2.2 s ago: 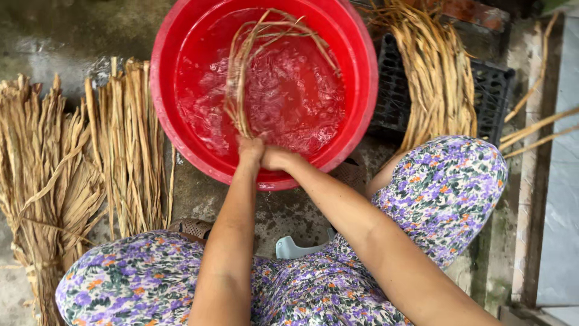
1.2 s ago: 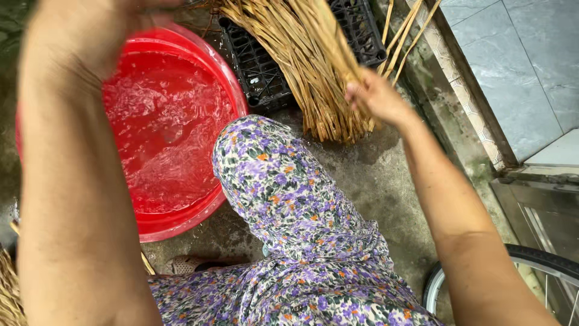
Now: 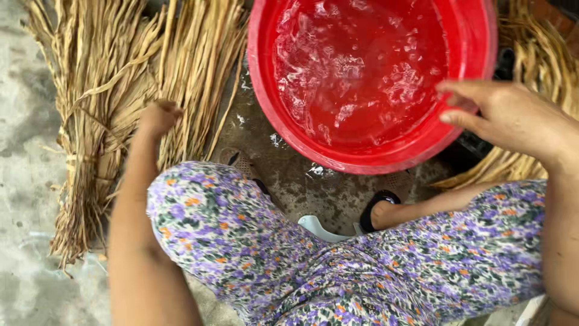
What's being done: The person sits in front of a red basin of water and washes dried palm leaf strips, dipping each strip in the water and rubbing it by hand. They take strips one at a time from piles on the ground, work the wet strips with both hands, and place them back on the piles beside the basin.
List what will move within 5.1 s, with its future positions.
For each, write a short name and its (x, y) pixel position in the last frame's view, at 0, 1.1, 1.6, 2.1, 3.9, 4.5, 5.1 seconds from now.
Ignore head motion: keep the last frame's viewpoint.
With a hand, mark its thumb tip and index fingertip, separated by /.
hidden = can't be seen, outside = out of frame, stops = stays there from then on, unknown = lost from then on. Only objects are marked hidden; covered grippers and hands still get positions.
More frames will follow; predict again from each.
bunch of dried palm leaf strips: hidden (181, 62) outside outside hidden (396, 10) (381, 7)
left hand: (188, 107)/(178, 99) (169, 106)/(156, 105) (68, 27)/(29, 25) outside (359, 65)/(367, 37) (340, 74)/(337, 47) (351, 83)/(352, 85)
right hand: (447, 115)/(443, 82) (442, 100)/(438, 69) (435, 69)/(433, 35) (486, 27)/outside unknown

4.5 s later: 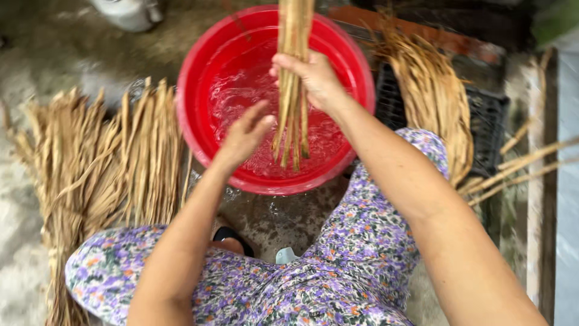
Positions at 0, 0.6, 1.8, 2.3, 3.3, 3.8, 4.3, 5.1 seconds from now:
bunch of dried palm leaf strips: (294, 63) (284, 64) (274, 82) (265, 86) (280, 99) (332, 125) (311, 82) (273, 111)
left hand: (271, 120)/(266, 101) (282, 124)/(289, 125) (280, 119)/(287, 119) (266, 130)/(277, 138) (279, 145)/(284, 160) (291, 175)/(291, 174) (326, 131)/(325, 147) (268, 153)/(273, 163)
right hand: (278, 58)/(275, 58) (271, 66)/(264, 60) (286, 91)/(277, 92) (330, 36)/(314, 55) (259, 130)/(260, 132) (373, 42)/(359, 52) (304, 84)/(299, 87) (290, 88)/(278, 96)

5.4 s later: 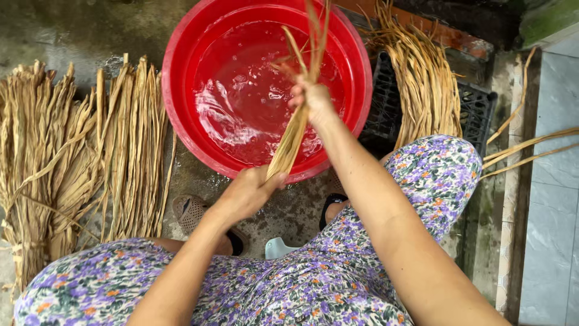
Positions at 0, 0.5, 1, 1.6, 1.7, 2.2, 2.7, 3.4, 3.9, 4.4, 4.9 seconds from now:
bunch of dried palm leaf strips: (299, 122) (251, 86) (270, 93) (262, 83) (261, 77) (268, 75) (271, 76) (278, 88) (262, 91) (257, 92) (288, 94)
left hand: (281, 178)/(275, 188) (231, 140)/(237, 136) (269, 137)/(250, 132) (257, 107)/(272, 114) (263, 106)/(276, 108) (262, 106)/(280, 109) (263, 115)/(281, 113) (281, 148)/(278, 137) (250, 109)/(265, 118) (264, 114)/(282, 118) (283, 132)/(282, 151)
right hand: (304, 75)/(296, 77) (317, 55)/(283, 66) (272, 121)/(280, 113) (255, 120)/(251, 121) (260, 113)/(260, 113) (257, 109)/(261, 90) (269, 110)/(270, 86) (283, 106)/(297, 108) (252, 118)/(249, 112) (265, 107)/(264, 99) (274, 98)/(268, 99)

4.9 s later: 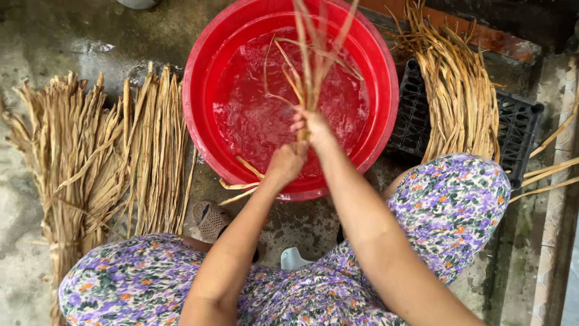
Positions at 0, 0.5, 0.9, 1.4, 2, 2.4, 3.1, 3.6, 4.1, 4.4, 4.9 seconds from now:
bunch of dried palm leaf strips: (308, 100) (302, 99) (292, 123) (244, 67) (276, 102) (286, 109) (285, 101) (291, 83) (293, 94) (286, 101) (287, 104)
left hand: (302, 138)/(301, 157) (250, 157)/(253, 168) (270, 163)/(268, 165) (238, 78)/(263, 82) (280, 133)/(267, 131) (286, 152)/(280, 156) (286, 160)/(288, 163) (291, 155)/(285, 146) (280, 133)/(272, 118) (288, 129)/(289, 121) (305, 166)/(303, 170)
right hand: (294, 103)/(288, 104) (399, 33)/(361, 34) (303, 80)/(297, 80) (410, 2)/(359, 5) (283, 149)/(285, 150) (283, 158)/(285, 157) (282, 154)/(283, 148) (309, 122)/(306, 124) (291, 138)/(286, 137) (281, 152)/(281, 148) (284, 148)/(283, 148)

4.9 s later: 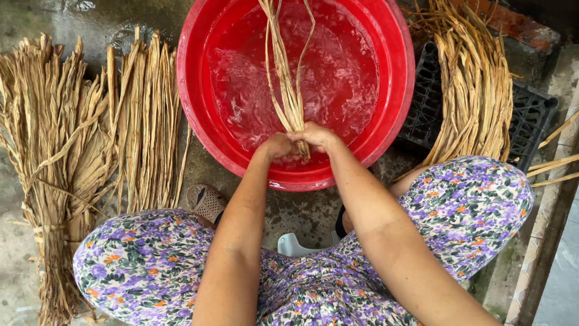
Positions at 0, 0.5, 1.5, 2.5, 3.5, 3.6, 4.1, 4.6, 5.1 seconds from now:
bunch of dried palm leaf strips: (287, 81) (303, 55) (306, 31) (266, 72) (492, 102) (476, 112) (477, 116) hidden hidden
left hand: (303, 148)/(301, 153) (290, 113)/(282, 124) (213, 32)/(213, 51) (306, 98)/(310, 116) (388, 14)/outside (376, 20)/(381, 1) (109, 5)/outside (131, 147)/(127, 141) (206, 177)/(174, 175)
right hand: (283, 129)/(281, 129) (293, 132)/(291, 133) (411, 88)/(413, 83) (316, 131)/(322, 129) (482, 156)/(473, 157) (464, 162)/(454, 163) (456, 176)/(462, 185) (492, 52)/(496, 22) (365, 97)/(359, 73)

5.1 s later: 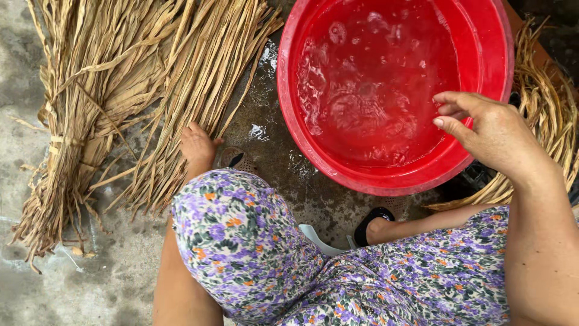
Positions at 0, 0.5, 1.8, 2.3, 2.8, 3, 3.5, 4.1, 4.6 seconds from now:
bunch of dried palm leaf strips: hidden hidden outside (420, 19) (417, 57) (375, 61) (375, 61) (375, 61) (336, 62)
single dried palm leaf strip: hidden hidden hidden hidden (321, 70) (306, 72) (296, 71) (290, 39) hidden
left hand: (225, 140)/(193, 127) (211, 133)/(197, 123) (163, 11)/outside (446, 94)/(462, 31) outside (274, 20)/outside (296, 69)/(273, 70) outside (346, 103)/(313, 101)
right hand: (439, 122)/(439, 97) (430, 123)/(428, 95) (368, 97)/(401, 22) (346, 62)/(376, 12) (403, 41)/(424, 27) (400, 78)/(429, 58) (391, 96)/(403, 84) (395, 83)/(399, 82) (332, 111)/(328, 116)

